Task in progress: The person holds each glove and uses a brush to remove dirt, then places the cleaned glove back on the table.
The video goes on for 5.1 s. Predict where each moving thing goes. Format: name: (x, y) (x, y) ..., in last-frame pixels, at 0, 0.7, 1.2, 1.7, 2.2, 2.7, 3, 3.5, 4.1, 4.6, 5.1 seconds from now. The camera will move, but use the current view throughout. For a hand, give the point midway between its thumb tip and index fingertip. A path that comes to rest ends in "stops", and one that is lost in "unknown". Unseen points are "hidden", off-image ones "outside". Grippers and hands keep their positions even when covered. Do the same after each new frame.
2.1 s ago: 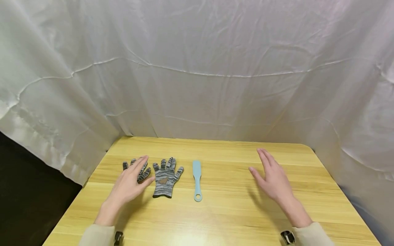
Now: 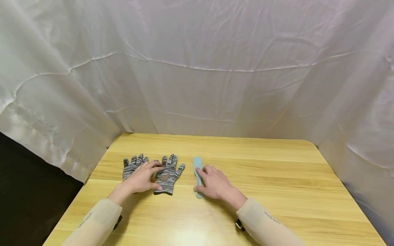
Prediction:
gray striped knit glove: (167, 175) (167, 175) (167, 176) (168, 176) (168, 176) (169, 175) (171, 173) (175, 170) (182, 165) (196, 162) (206, 159)
light blue brush: (198, 176) (200, 176) (201, 176) (204, 175) (208, 175) (215, 172) (219, 169) (222, 164) (227, 160) (231, 155) (226, 157)
left hand: (165, 177) (164, 179) (165, 179) (165, 178) (165, 178) (166, 176) (168, 174) (170, 168) (179, 161) (192, 158) (203, 155)
right hand: (196, 178) (198, 178) (200, 177) (203, 176) (206, 174) (213, 170) (218, 167) (223, 163) (228, 160) (232, 157) (227, 159)

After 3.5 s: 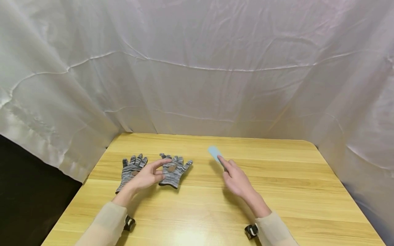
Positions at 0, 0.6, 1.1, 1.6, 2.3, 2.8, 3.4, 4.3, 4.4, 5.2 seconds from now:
gray striped knit glove: (174, 170) (182, 165) (196, 162) (206, 160) (211, 157) stops
light blue brush: (222, 165) (227, 160) (231, 156) (226, 158) (219, 162) (217, 163) (217, 163) (220, 161) (220, 161) (217, 163)
left hand: (170, 168) (178, 162) (192, 159) (202, 156) (207, 153) stops
right hand: (222, 163) (228, 160) (232, 157) (226, 159) (220, 164) (217, 165) (217, 165) (220, 163) (220, 163) (217, 166)

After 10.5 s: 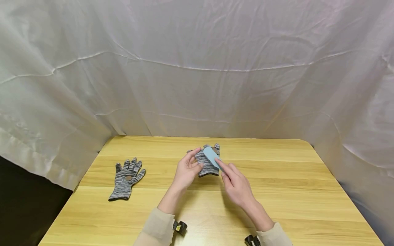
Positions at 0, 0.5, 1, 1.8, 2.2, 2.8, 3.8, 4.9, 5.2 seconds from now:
light blue brush: (219, 164) (225, 161) (222, 161) (216, 166) (217, 165) (218, 164) (221, 163) (229, 159) (224, 161)
right hand: (220, 166) (226, 162) (222, 164) (218, 168) (218, 167) (219, 166) (222, 165) (230, 160) (225, 163)

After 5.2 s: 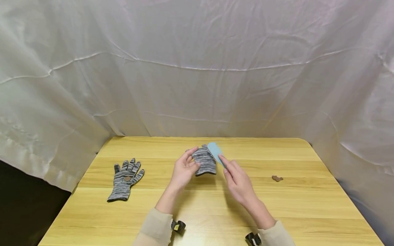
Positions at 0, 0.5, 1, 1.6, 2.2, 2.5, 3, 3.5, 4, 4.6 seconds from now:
light blue brush: (222, 161) (214, 165) (215, 164) (217, 164) (219, 163) (219, 163) (221, 162) (228, 159) (229, 157) (226, 159)
right hand: (223, 162) (216, 168) (217, 167) (218, 166) (220, 165) (221, 165) (223, 164) (229, 160) (226, 160) (219, 167)

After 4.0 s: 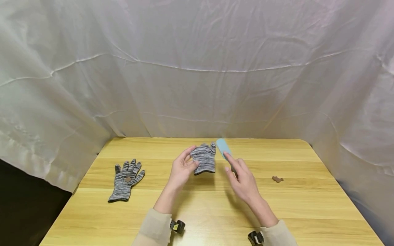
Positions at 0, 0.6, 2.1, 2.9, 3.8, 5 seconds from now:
gray striped knit glove: (204, 159) (206, 161) (212, 164) (214, 163) (210, 178) (225, 161)
light blue brush: (229, 157) (226, 160) (226, 162) (234, 154) (228, 161) (246, 155)
left hand: (198, 154) (200, 156) (209, 160) (208, 158) (211, 168) (210, 158)
right hand: (226, 161) (219, 167) (216, 172) (225, 166) (218, 175) (236, 159)

